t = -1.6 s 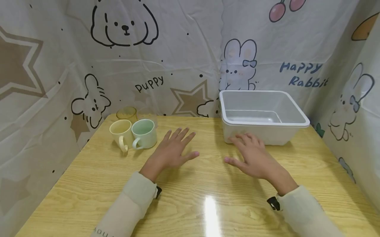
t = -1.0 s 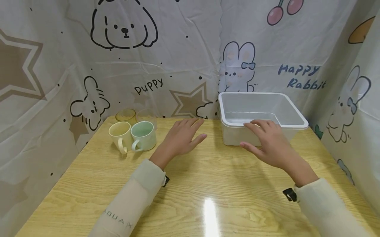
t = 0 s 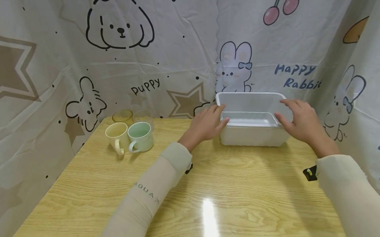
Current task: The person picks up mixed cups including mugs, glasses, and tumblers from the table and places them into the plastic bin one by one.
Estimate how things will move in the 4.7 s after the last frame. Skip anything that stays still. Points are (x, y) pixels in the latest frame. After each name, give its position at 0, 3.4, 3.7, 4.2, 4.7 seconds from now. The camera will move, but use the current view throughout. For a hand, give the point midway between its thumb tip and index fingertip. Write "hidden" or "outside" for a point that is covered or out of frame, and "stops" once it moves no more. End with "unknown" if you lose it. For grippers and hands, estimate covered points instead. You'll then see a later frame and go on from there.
white plastic bin: (256, 118) (246, 120) (242, 119) (234, 120) (230, 120)
left hand: (225, 112) (206, 110) (202, 111) (196, 111) (192, 111)

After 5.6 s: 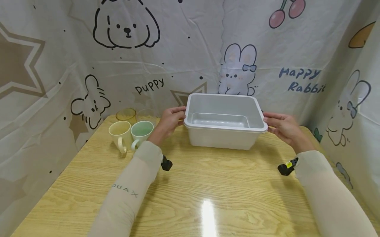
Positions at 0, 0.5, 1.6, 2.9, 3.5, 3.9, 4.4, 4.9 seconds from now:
white plastic bin: (224, 121) (215, 121) (208, 123) (210, 130) (209, 134) (209, 137) (208, 141) (206, 144)
left hand: (186, 112) (178, 113) (171, 115) (168, 123) (167, 127) (166, 130) (164, 134) (162, 137)
right hand: (259, 115) (251, 116) (244, 116) (247, 123) (248, 128) (249, 130) (249, 135) (249, 139)

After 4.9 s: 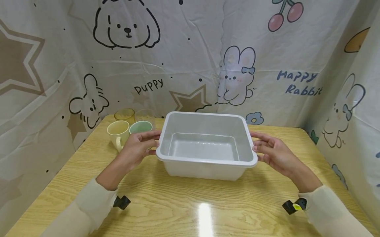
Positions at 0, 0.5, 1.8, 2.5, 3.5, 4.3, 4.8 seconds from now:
left hand: (161, 137) (161, 138) (161, 137) (161, 137) (149, 135) (133, 139) (137, 143)
right hand: (248, 140) (249, 140) (245, 120) (243, 119) stops

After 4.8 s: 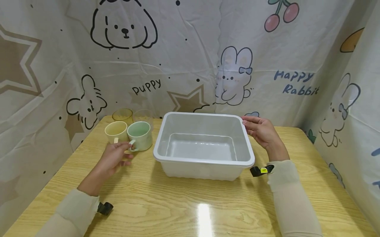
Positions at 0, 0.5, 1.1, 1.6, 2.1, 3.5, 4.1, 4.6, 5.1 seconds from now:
light green mug: (140, 136) (140, 136) (144, 135) (142, 121) (146, 108) (194, 91) (210, 96) (221, 111) (222, 123)
left hand: (135, 144) (138, 143) (140, 141) (135, 127) (131, 111) (175, 92) (193, 95) (205, 107) (209, 118)

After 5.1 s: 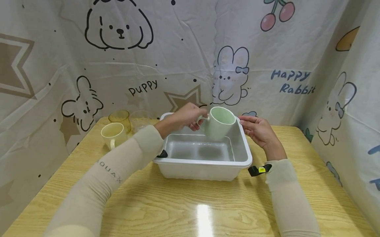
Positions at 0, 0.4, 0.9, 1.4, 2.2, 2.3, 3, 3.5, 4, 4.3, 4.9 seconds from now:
light green mug: (219, 124) (219, 131) (218, 137) (216, 141) stops
left hand: (206, 119) (206, 126) (208, 132) (206, 136) (203, 139) (202, 140) (199, 142) (200, 139) (202, 133) (202, 126) (201, 106)

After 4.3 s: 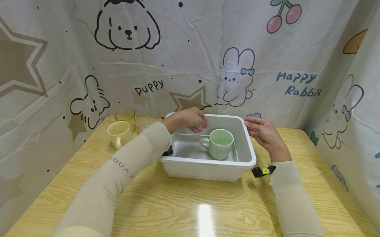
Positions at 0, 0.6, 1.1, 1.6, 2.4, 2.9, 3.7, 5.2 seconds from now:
left hand: (207, 126) (206, 106) (191, 101) (172, 107) (140, 118) (123, 127) (115, 140) (125, 139)

